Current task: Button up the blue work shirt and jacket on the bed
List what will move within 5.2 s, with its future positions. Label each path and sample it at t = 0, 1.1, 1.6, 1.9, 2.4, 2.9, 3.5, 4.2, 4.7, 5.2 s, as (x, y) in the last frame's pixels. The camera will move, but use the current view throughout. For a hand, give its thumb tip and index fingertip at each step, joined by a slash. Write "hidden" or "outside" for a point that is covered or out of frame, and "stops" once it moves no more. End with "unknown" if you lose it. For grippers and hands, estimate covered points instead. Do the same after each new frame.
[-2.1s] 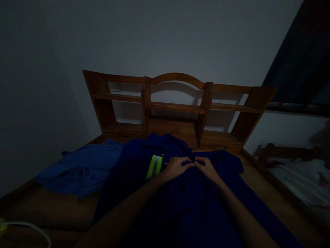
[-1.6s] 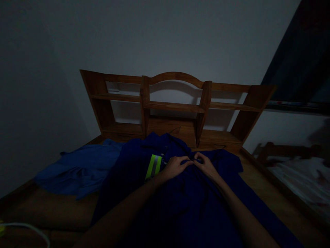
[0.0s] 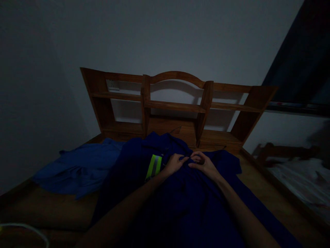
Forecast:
left hand: (189, 157)/(188, 162) (172, 144)/(173, 144) (182, 151)/(186, 144) (186, 155)/(190, 152) (189, 158)/(190, 155) (186, 156)/(189, 153) (189, 159)/(191, 157) (187, 157)/(190, 154) (186, 155)/(189, 154) (174, 148)/(176, 146)
right hand: (190, 166)/(192, 157) (207, 158)/(206, 158) (194, 153)/(192, 150) (193, 155)/(191, 152) (194, 156)/(192, 155) (192, 157)/(192, 157) (195, 155)/(194, 155) (193, 157)/(193, 157) (192, 157)/(192, 156) (204, 152)/(202, 150)

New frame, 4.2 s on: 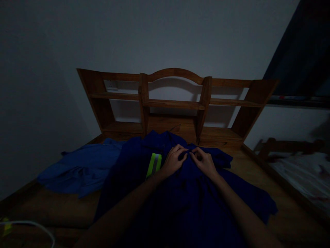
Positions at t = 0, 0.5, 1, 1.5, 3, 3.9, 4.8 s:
left hand: (187, 154)/(189, 151) (185, 153)/(188, 152) (173, 146)/(175, 144) (173, 145)/(175, 142) (188, 153)/(190, 151) stops
right hand: (192, 154)/(192, 154) (191, 154)/(191, 153) (203, 149)/(201, 147) (198, 150)/(202, 157) (197, 152)/(195, 148) (194, 154)/(193, 150) (193, 155)/(192, 154)

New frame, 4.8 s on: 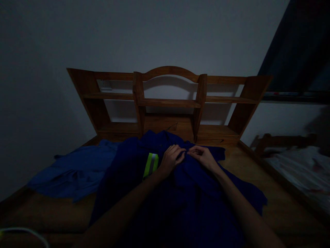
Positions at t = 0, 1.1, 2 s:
left hand: (184, 154)/(187, 151) (179, 148)/(179, 145) (184, 151)/(182, 152)
right hand: (190, 153)/(189, 152) (202, 147)/(197, 147) (207, 144)/(202, 144)

